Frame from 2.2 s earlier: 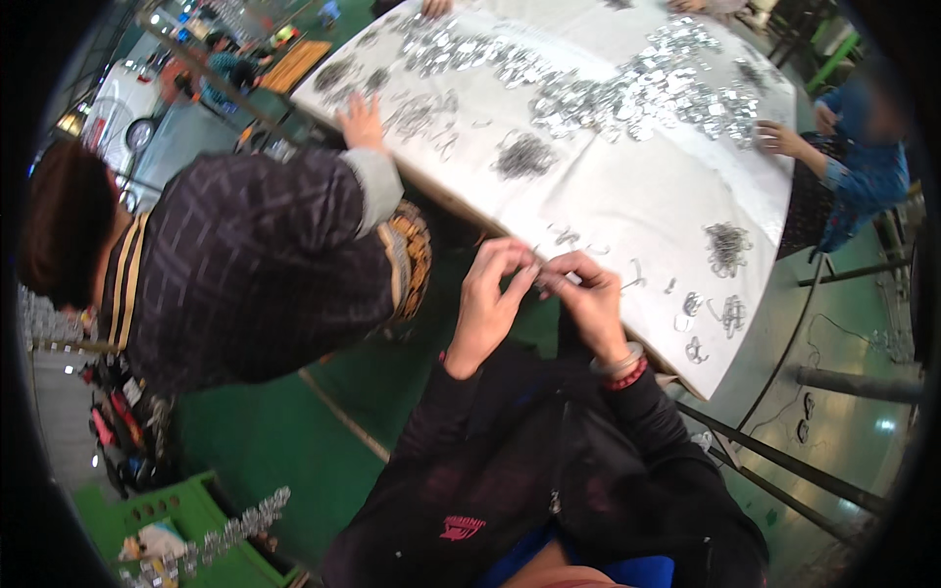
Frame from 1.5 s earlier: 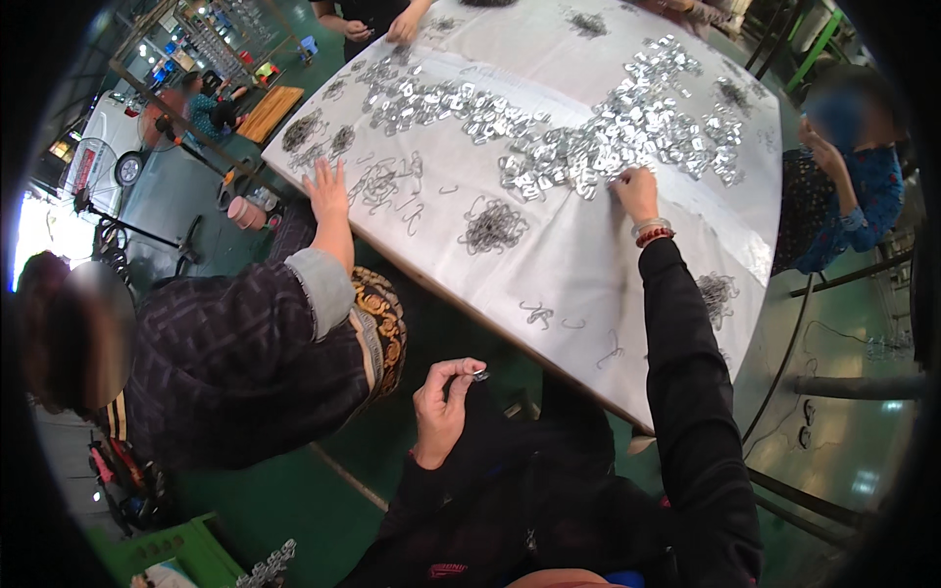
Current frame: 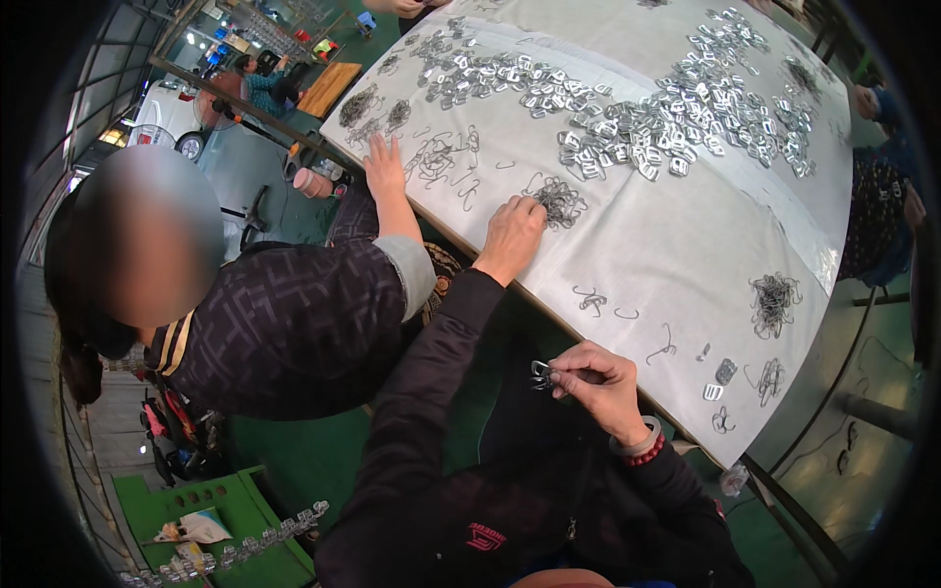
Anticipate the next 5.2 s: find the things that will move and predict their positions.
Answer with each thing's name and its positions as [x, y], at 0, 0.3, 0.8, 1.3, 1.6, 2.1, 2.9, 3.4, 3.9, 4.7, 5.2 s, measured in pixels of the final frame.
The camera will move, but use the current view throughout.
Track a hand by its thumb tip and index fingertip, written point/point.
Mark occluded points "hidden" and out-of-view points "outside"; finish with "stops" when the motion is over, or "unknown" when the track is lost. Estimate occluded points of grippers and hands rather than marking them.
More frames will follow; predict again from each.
chain of metal buckles and wire hooks: [541, 375] [548, 369] [555, 358] [532, 367] [530, 359] [571, 350] [552, 360] [554, 372] [552, 385] [532, 378] [542, 384]
left hand: [540, 218]/[541, 213] [520, 198]/[520, 193] [543, 372]/[538, 363] [531, 363]/[524, 360] [522, 360]/[520, 358] [559, 358]/[556, 351] [529, 186]/[525, 189] [527, 196]/[524, 192] [522, 296]/[521, 297] [534, 369]/[532, 366] [538, 375]/[531, 372]
right hand: [556, 377]/[551, 366] [563, 377]/[556, 367] [566, 366]/[566, 352] [649, 204]/[647, 188] [652, 175]/[650, 172] [581, 341]/[581, 330] [564, 366]/[564, 356] [569, 380]/[570, 373] [565, 386]/[565, 376] [647, 247]/[648, 215] [637, 164]/[640, 153]

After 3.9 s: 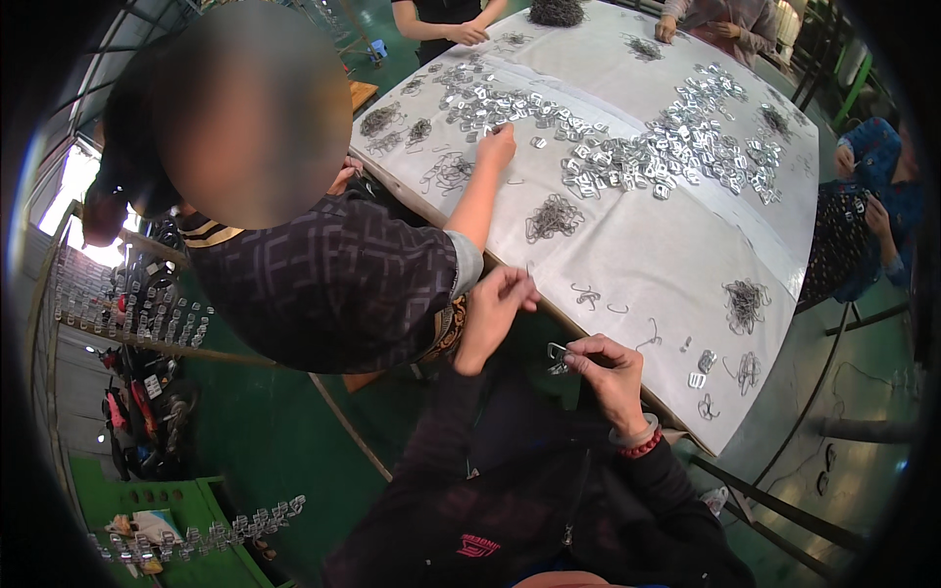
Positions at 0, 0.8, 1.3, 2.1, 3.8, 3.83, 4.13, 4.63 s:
chain of metal buckles and wire hooks: [557, 359] [541, 349] [548, 360] [563, 349] [556, 368] [555, 368] [549, 354] [575, 335]
left hand: [530, 283]/[529, 285] [543, 342]/[542, 338] [543, 353]/[537, 349] [557, 341]/[552, 336] [522, 232]/[517, 233] [524, 228]/[519, 229] [547, 275]/[542, 276] [572, 340]/[566, 335]
right hand: [569, 360]/[569, 350] [636, 249]/[636, 223] [625, 192]/[628, 184] [570, 333]/[567, 318] [567, 370]/[565, 362] [567, 370]/[565, 362] [563, 361]/[562, 350] [578, 348]/[578, 335]

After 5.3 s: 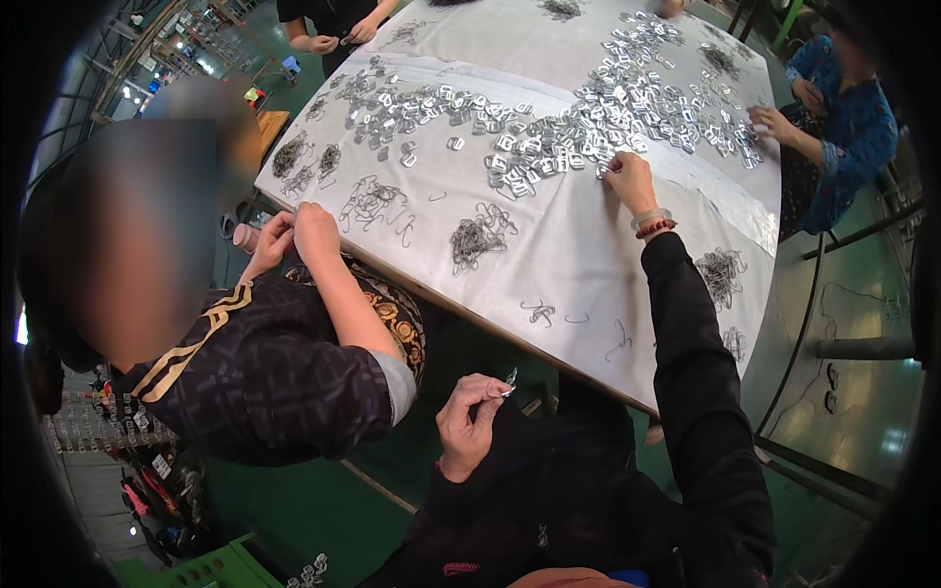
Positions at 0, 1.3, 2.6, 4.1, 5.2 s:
chain of metal buckles and wire hooks: [507, 384] [514, 390] [519, 387] [503, 406] [520, 416]
left hand: [503, 395]/[494, 394] [456, 256]/[450, 257] [512, 392]/[503, 393] [463, 251]/[451, 255] [457, 215]/[447, 215]
right hand: [608, 171]/[614, 167] [530, 394]/[524, 386] [607, 199]/[602, 181] [516, 412]/[507, 405] [532, 417]/[523, 411]

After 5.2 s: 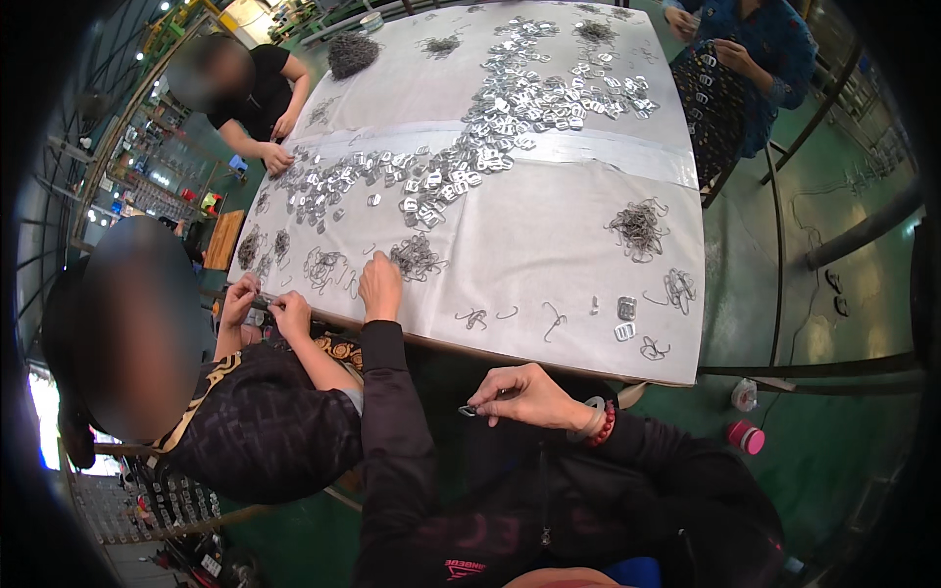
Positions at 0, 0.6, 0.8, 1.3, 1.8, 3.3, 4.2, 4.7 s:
chain of metal buckles and wire hooks: [469, 410] [474, 387] [476, 387] [471, 379] [473, 380] [462, 403] stops
left hand: [391, 260]/[384, 263] [466, 395]/[460, 390] [472, 394]/[464, 390] [463, 381]/[458, 381] [467, 390]/[461, 390] [437, 234]/[435, 232] [431, 233]/[430, 230] [440, 216]/[437, 213]
right hand: [480, 408]/[470, 405] [485, 388]/[479, 378] [486, 382]/[482, 373] [480, 284]/[480, 287] [477, 190]/[475, 185] [481, 401]/[464, 397] [484, 409]/[465, 406] [478, 408]/[464, 405]

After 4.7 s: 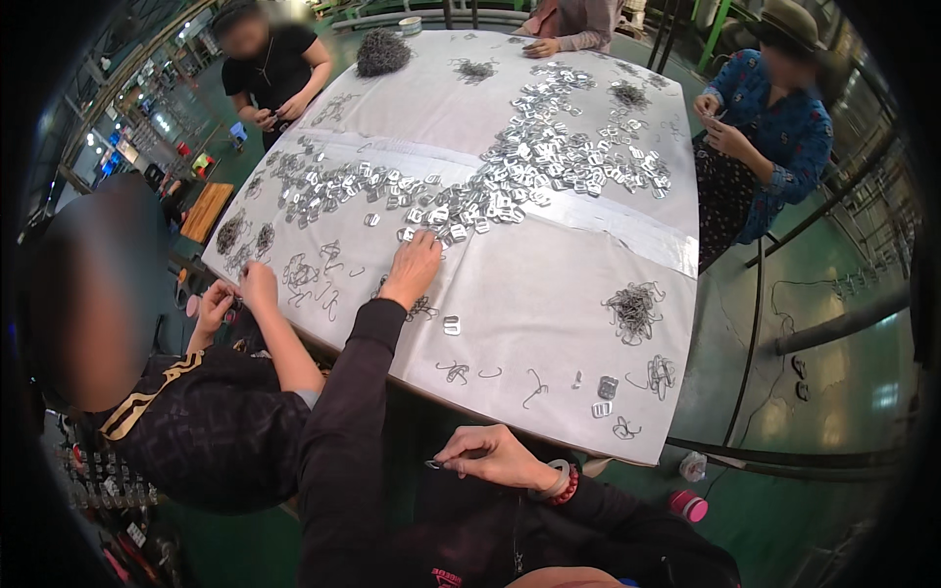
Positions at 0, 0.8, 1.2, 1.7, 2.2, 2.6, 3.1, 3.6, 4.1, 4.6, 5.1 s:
chain of metal buckles and wire hooks: [434, 465] [448, 442] [442, 439] [437, 437] [433, 439] [438, 431] [433, 446] [441, 467] [451, 477] [457, 459] [447, 442]
silver slotted buckle: [451, 325] [451, 325] [451, 325] [460, 316] [447, 349] [437, 413] [433, 454] [439, 468] [450, 477] hidden hidden
left hand: [437, 253]/[435, 249] [440, 443]/[437, 436] [440, 435]/[439, 429] [435, 434]/[433, 430] [428, 430]/[429, 425] [438, 431]/[431, 425] [404, 351]/[404, 347] [414, 296]/[410, 293] [477, 357]/[475, 350] [430, 304]/[427, 299] [406, 349]/[408, 342]
right hand: [449, 465]/[436, 460] [461, 438]/[459, 428] [468, 409]/[463, 404] [462, 312]/[467, 307] [447, 346]/[445, 333] [444, 417]/[434, 405] [447, 455]/[440, 450] [458, 468]/[446, 464] [470, 480]/[459, 478] [472, 459]/[468, 455] [467, 438]/[462, 432]

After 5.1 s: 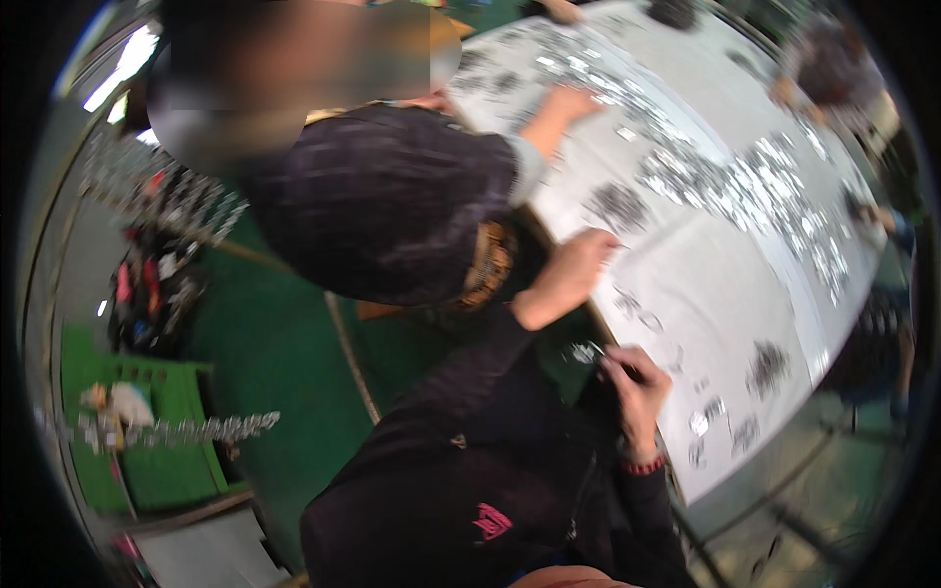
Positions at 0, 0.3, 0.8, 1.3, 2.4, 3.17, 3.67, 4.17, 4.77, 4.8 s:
chain of metal buckles and wire hooks: [587, 353] [595, 347] [602, 351] [598, 342] [589, 355] [585, 385] [576, 389] [578, 369] [581, 323] [581, 321]
left hand: [607, 251]/[611, 247] [598, 329]/[599, 317] [606, 349]/[608, 340] [595, 340]/[595, 332] [614, 227]/[610, 221] [608, 242]/[612, 226] [632, 235]/[630, 233] [621, 244]/[625, 236] [590, 305]/[584, 295] [590, 300]/[583, 291]
right hand: [605, 362]/[606, 353] [607, 353]/[609, 341] [632, 344]/[632, 332] [710, 207]/[708, 201] [596, 371]/[597, 362] [590, 401]/[592, 390] [591, 407]/[592, 397] [599, 376]/[599, 371] [601, 308]/[602, 296] [601, 304]/[602, 292]

